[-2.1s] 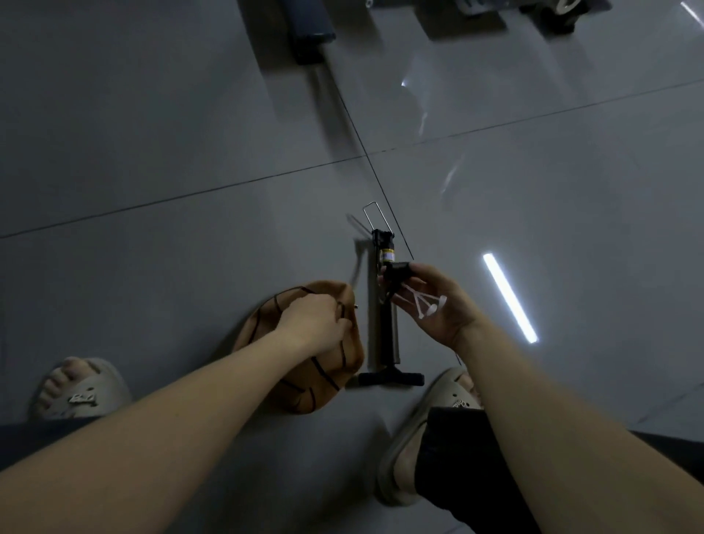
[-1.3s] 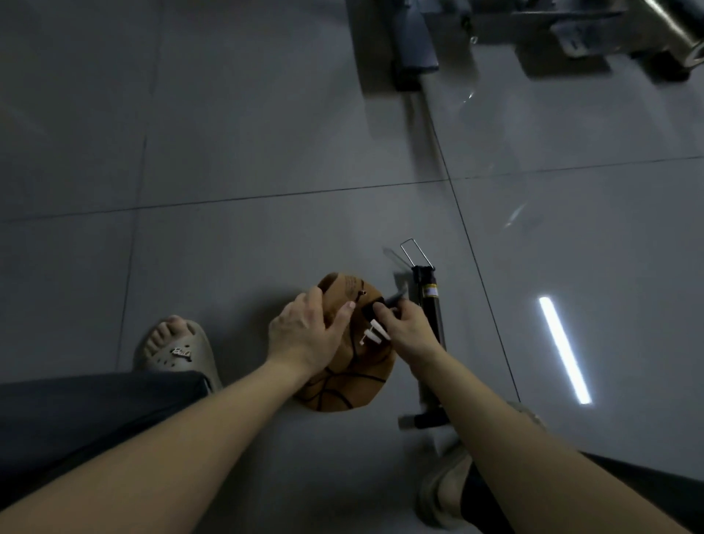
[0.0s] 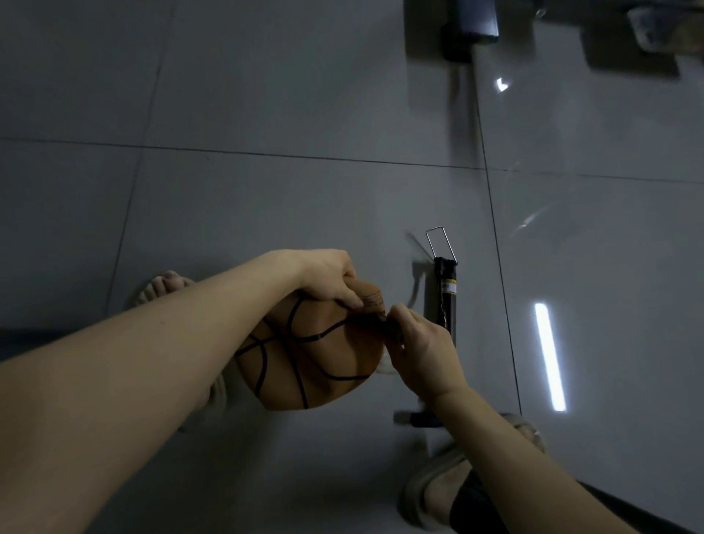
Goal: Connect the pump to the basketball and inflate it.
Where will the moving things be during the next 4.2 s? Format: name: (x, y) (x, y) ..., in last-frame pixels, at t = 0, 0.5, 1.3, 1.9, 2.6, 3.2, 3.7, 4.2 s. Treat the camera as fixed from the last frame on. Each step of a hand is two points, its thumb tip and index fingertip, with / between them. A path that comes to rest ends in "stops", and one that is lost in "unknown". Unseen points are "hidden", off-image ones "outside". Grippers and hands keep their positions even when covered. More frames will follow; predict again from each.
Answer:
orange basketball: (311, 347) (319, 350) (329, 348) (338, 342) (326, 344) (300, 292) (308, 295) (313, 354)
black hand pump with hose: (447, 326) (447, 326) (447, 326) (447, 326) (447, 326) (443, 338) (442, 326) (500, 339)
left hand: (362, 302)/(346, 302) (358, 313)/(348, 313) (372, 320)/(336, 300) (358, 325)/(321, 303) (346, 325)/(323, 304) (315, 266)/(311, 259) (341, 273)/(326, 268) (350, 300)/(336, 290)
right hand: (386, 331)/(388, 323) (375, 326)/(375, 307) (367, 328)/(368, 333) (360, 336)/(363, 331) (361, 334)/(361, 329) (429, 427)/(430, 385) (420, 404)/(418, 379) (485, 320)/(489, 313)

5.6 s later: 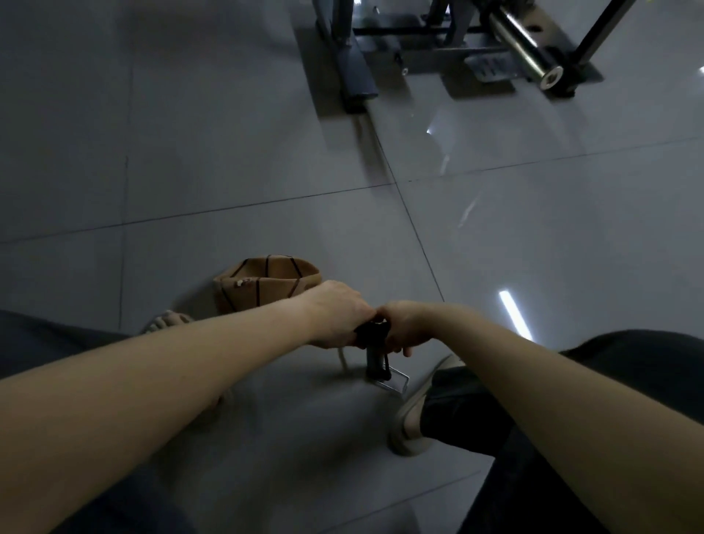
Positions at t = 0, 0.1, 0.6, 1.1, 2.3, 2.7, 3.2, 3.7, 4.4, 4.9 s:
black hand pump with hose: (377, 348) (375, 359) (379, 347) (406, 303) (406, 317) (386, 351) (403, 361) (405, 317) (388, 348) (400, 337)
left hand: (366, 338)/(364, 322) (366, 346)/(366, 336) (364, 338)/(366, 326) (398, 271)/(388, 270) (408, 285)/(396, 285) (374, 345)/(368, 345) (389, 360)/(382, 356) (402, 277)/(395, 279) (374, 335)/(367, 339) (386, 306)/(375, 305)
right hand: (383, 346)/(374, 339) (387, 362)/(381, 357) (394, 355)/(404, 354) (428, 290)/(433, 286) (436, 304)/(442, 301) (397, 352)/(405, 345) (412, 363)/(419, 354) (436, 295)/(441, 293) (398, 343)/(408, 337) (407, 321)/(417, 321)

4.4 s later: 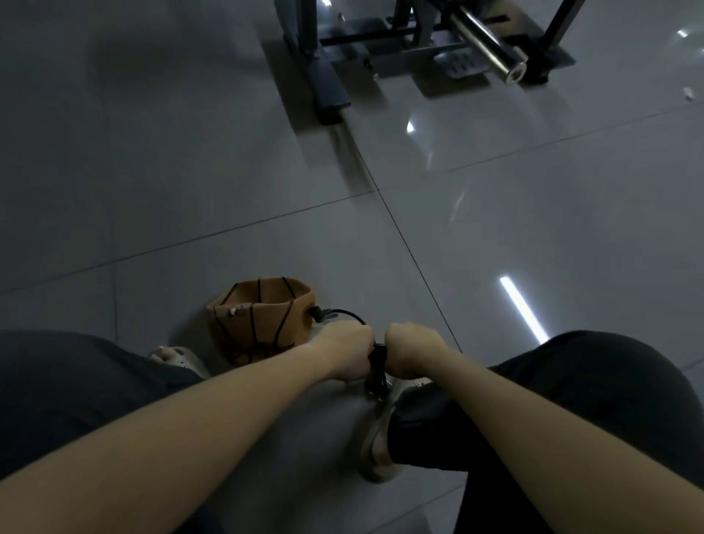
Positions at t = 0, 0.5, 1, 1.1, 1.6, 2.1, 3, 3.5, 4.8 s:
black hand pump with hose: (377, 368) (379, 360) (378, 370) (378, 373) (382, 361) (386, 371) (390, 374) (378, 363) (380, 353)
left hand: (363, 354)/(357, 360) (368, 329)/(355, 331) (362, 355)/(357, 358) (362, 360)/(357, 362) (375, 330)/(364, 331) (378, 358)/(370, 352) (378, 373)/(370, 369) (366, 351)/(358, 349) (371, 327)/(365, 330)
right hand: (388, 359)/(397, 353) (391, 341)/(399, 342) (383, 363)/(394, 356) (383, 370)/(394, 359) (406, 356)/(415, 354) (393, 371)/(404, 363) (396, 379)/(404, 373) (393, 354)/(401, 352) (406, 339)/(413, 336)

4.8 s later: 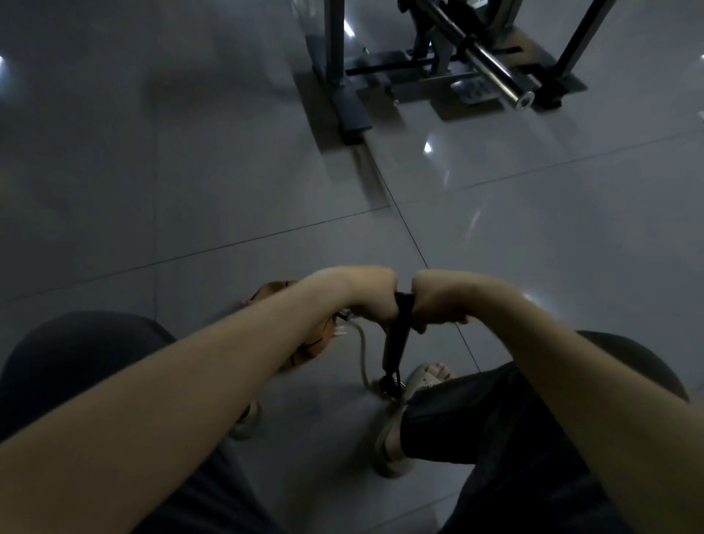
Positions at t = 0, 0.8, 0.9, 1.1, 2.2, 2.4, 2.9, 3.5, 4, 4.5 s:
black hand pump with hose: (396, 339) (395, 368) (396, 344) (396, 341) (401, 340) (399, 360) (392, 368) (389, 360) (397, 378) (396, 352)
left hand: (388, 317)/(383, 319) (386, 366)/(376, 366) (389, 326)/(382, 328) (389, 321)/(383, 322) (400, 313)/(393, 316) (395, 350)/(383, 350) (380, 367)/(372, 368) (372, 340)/(371, 339) (384, 384)/(374, 379) (391, 333)/(383, 333)
right hand: (419, 327)/(425, 325) (412, 375)/(419, 365) (419, 334)/(427, 328) (420, 328)/(425, 325) (424, 323)/(431, 322) (416, 351)/(422, 349) (403, 377)/(411, 374) (394, 346)/(400, 345) (406, 396)/(413, 388) (408, 343)/(414, 343)

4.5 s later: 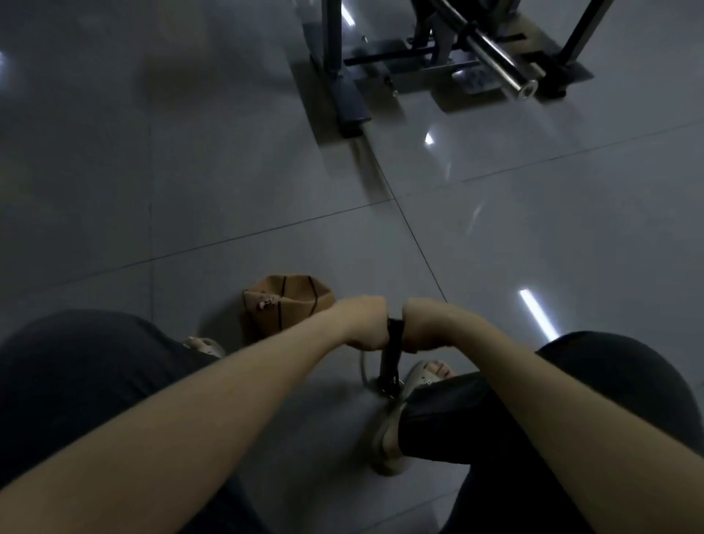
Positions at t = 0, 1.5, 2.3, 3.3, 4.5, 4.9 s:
black hand pump with hose: (392, 352) (400, 380) (388, 369) (388, 366) (393, 375) (387, 375)
left hand: (387, 333)/(379, 332) (389, 382)/(381, 375) (377, 365)/(370, 360) (374, 350)/(368, 354) (381, 375)/(376, 371) (374, 387)/(361, 384)
right hand: (405, 343)/(411, 343) (406, 389)/(412, 380) (392, 369)/(401, 361) (397, 356)/(404, 356) (397, 383)/(406, 375) (394, 392)/(404, 384)

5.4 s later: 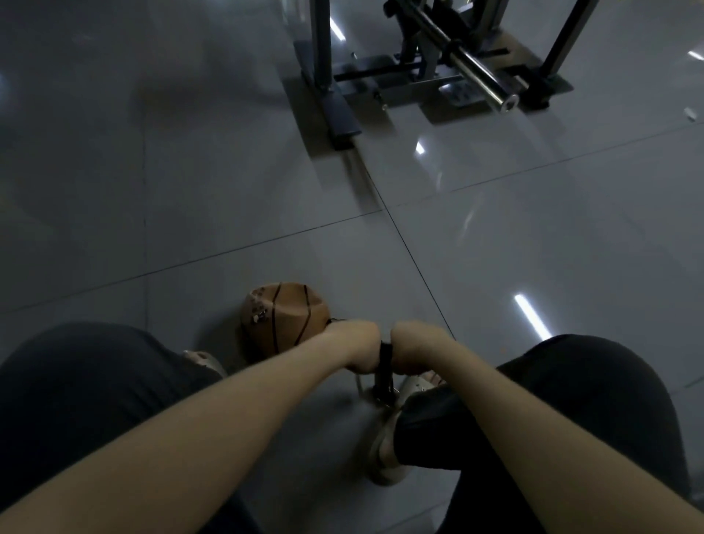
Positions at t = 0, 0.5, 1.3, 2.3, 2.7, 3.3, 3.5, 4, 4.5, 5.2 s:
black hand pump with hose: (384, 371) (379, 396) (373, 377) (389, 375) (387, 393) (386, 368) (389, 380) (382, 372) (384, 371) (386, 352)
left hand: (371, 353)/(366, 355) (370, 405)/(359, 398) (360, 375)/(355, 367) (375, 367)/(368, 370) (379, 398)/(368, 394) (378, 351)/(369, 355) (377, 378)/(370, 377) (370, 376)/(362, 375) (369, 360)/(364, 368) (375, 329)/(366, 329)
right hand: (396, 359)/(401, 359) (387, 410)/(393, 400) (383, 380)/(390, 372) (400, 375)/(410, 369) (394, 405)/(400, 394) (401, 362)/(407, 360) (395, 386)/(403, 379) (395, 381)/(405, 375) (392, 369)/(399, 365) (405, 339)/(414, 334)

